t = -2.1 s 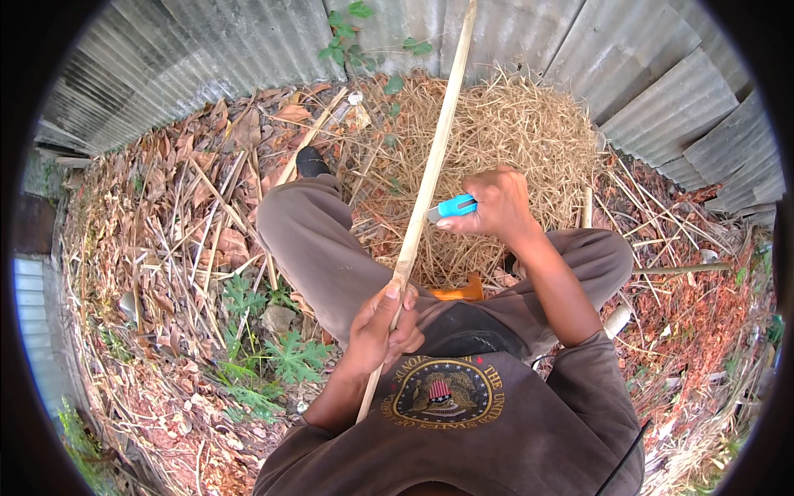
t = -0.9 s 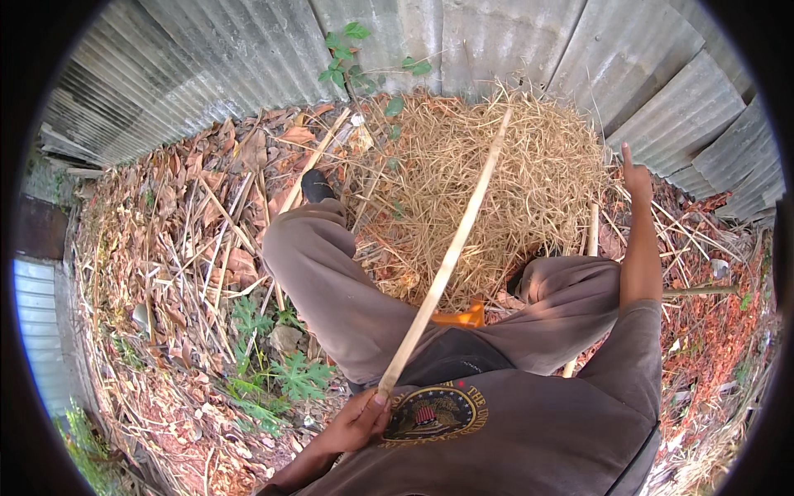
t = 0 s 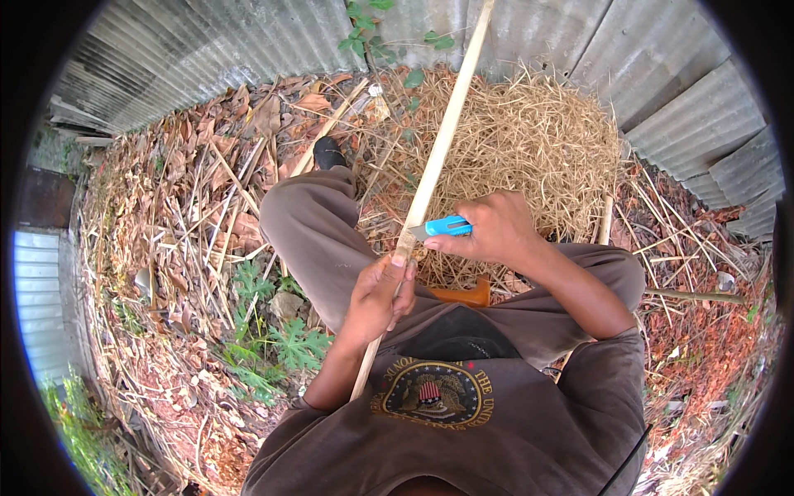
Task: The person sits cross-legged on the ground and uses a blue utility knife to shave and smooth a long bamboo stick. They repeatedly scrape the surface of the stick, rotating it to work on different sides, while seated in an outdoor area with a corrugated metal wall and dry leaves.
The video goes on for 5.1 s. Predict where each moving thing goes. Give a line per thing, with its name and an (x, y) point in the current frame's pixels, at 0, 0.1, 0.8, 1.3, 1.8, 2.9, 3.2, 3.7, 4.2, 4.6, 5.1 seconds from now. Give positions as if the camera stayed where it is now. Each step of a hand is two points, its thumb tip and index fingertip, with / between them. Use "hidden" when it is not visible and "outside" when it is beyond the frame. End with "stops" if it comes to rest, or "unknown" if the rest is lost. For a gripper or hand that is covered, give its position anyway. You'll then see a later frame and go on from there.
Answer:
long bamboo stick: (424, 195) (428, 196) (464, 215) (492, 242) (414, 229) (453, 185) (473, 181) (424, 170) (446, 184) (466, 208) (506, 237)
blue utility knife: (448, 227) (449, 224) (532, 124) (596, 103) hidden (515, 118) (518, 139) (451, 200) (488, 146) (531, 112) (602, 110)
left hand: (398, 254)/(412, 277) (403, 253)/(415, 277) (423, 297)/(430, 319) (414, 345)/(417, 368) (373, 321)/(383, 344) (421, 269)/(430, 300) (422, 267)/(432, 301) (393, 225)/(409, 256) (415, 239)/(425, 268) (423, 281)/(428, 309) (433, 334)/(432, 360)
right hand: (431, 252)/(472, 226) (434, 247)/(475, 219) (518, 119)/(547, 135) (583, 99)/(606, 114) (636, 118)/(638, 152) (489, 136)/(525, 153) (491, 141)/(516, 158) (432, 222)/(475, 205) (469, 156)/(507, 151) (512, 114)/(541, 127) (590, 106)/(609, 123)

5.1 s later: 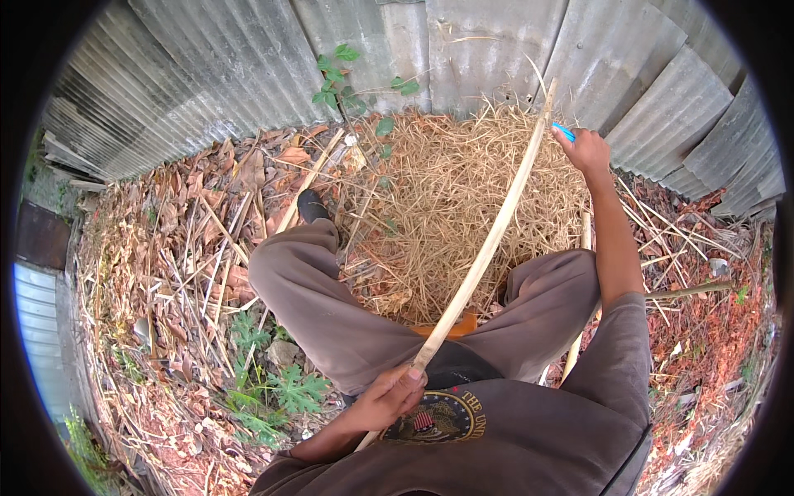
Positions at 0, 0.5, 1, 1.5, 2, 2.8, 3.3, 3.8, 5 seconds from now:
long bamboo stick: (475, 275) (405, 276) (397, 262) (395, 266) (410, 262) (404, 277) (409, 234) (411, 241) (437, 293)
blue utility knife: (564, 133) (575, 142) (429, 265) (424, 268) (459, 196) (442, 230) (429, 253) (437, 234) hidden
left hand: (414, 371)/(417, 394) (379, 356)/(385, 376) (374, 317)/(390, 331) (379, 320)/(387, 308) (385, 333)/(393, 318) (373, 362)/(391, 359) (391, 299)/(406, 293) (391, 302)/(408, 297) (378, 391)/(397, 390)
right hand: (551, 132)/(574, 144) (558, 132)/(580, 157) (415, 287)/(448, 267) (411, 280)/(449, 261) (435, 217)/(472, 215) (570, 132)/(589, 160) (416, 268)/(457, 251) (421, 256)/(460, 235) (611, 141)/(617, 164)

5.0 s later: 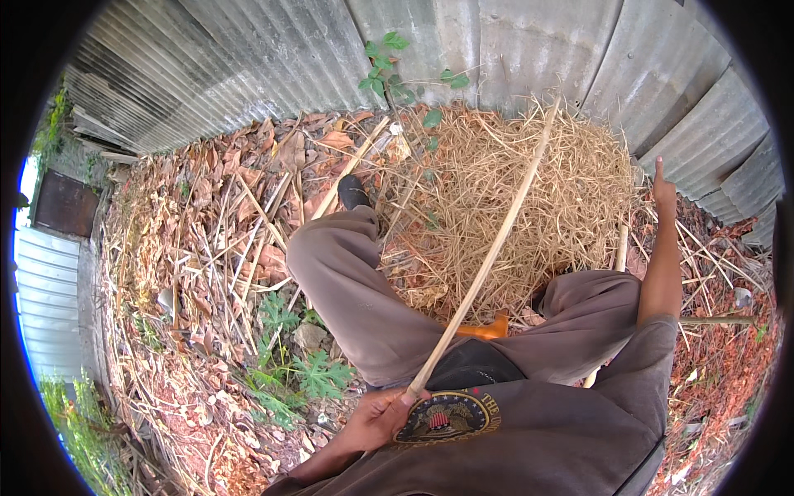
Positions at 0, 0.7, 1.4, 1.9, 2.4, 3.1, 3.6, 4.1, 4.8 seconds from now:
long bamboo stick: (471, 295) (442, 244) (449, 241) (474, 269) (501, 302) (441, 233) (439, 239) (447, 249) (435, 251)
blue utility knife: hidden (462, 263) (474, 238) (536, 155) (513, 195) (469, 266) (461, 256) (500, 171) (470, 231)
left hand: (407, 390)/(425, 390) (408, 299)/(430, 312) (415, 307)/(428, 327) (427, 336)/(441, 365) (409, 394)/(419, 420) (403, 300)/(419, 328) (410, 303)/(424, 327) (418, 316)/(431, 339) (405, 312)/(420, 334)
right hand: (643, 150)/(648, 173) (448, 284)/(484, 263) (462, 244)/(502, 233) (525, 150)/(552, 156) (615, 129)/(630, 151) (458, 281)/(494, 264) (451, 272)/(487, 241) (481, 182)/(513, 184) (450, 253)/(485, 238)

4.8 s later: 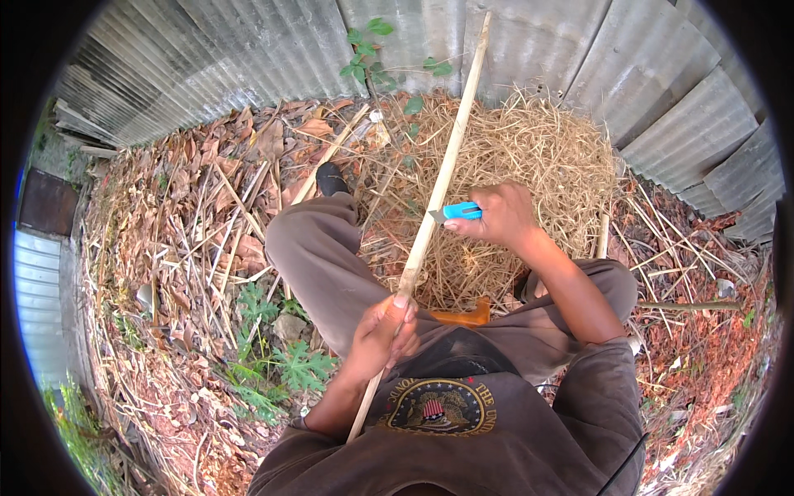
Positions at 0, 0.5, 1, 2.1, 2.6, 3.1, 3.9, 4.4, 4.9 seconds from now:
long bamboo stick: (427, 229) (443, 240) (495, 268) (434, 221) (433, 222) (440, 239) (496, 263) (470, 284) (436, 259)
blue utility knife: (462, 212) (495, 169) (588, 122) (466, 212) (455, 237) (485, 197) (587, 127) (575, 125) (558, 124)
left hand: (394, 292)/(408, 315) (406, 322)/(418, 346) (427, 361)/(431, 384) (408, 295)/(411, 319) (407, 297)/(408, 325) (409, 316)/(414, 340) (420, 373)/(414, 395) (380, 399)/(377, 414) (378, 370)/(382, 392)
right hand: (441, 232)/(477, 220) (483, 163)/(511, 179) (582, 121)/(602, 135) (442, 240)/(485, 228) (438, 256)/(481, 236) (464, 210)/(497, 204) (580, 128)/(599, 140) (600, 138)/(614, 156) (544, 121)/(561, 140)

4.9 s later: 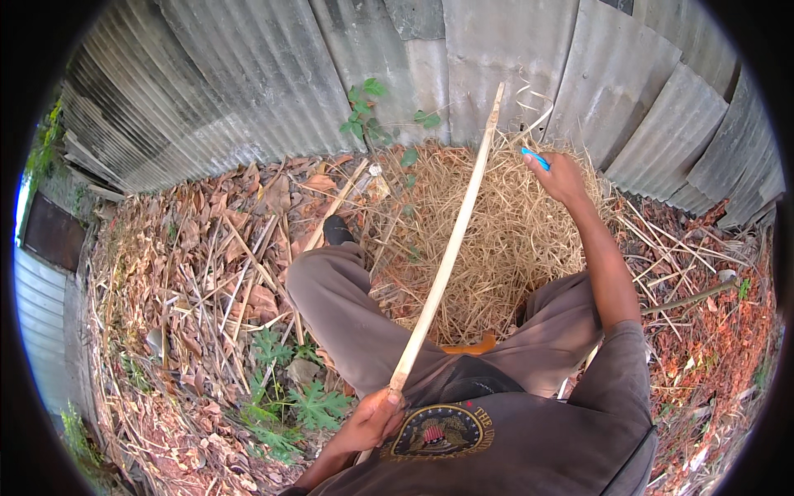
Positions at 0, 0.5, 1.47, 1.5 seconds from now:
long bamboo stick: (438, 291) (454, 302) stops

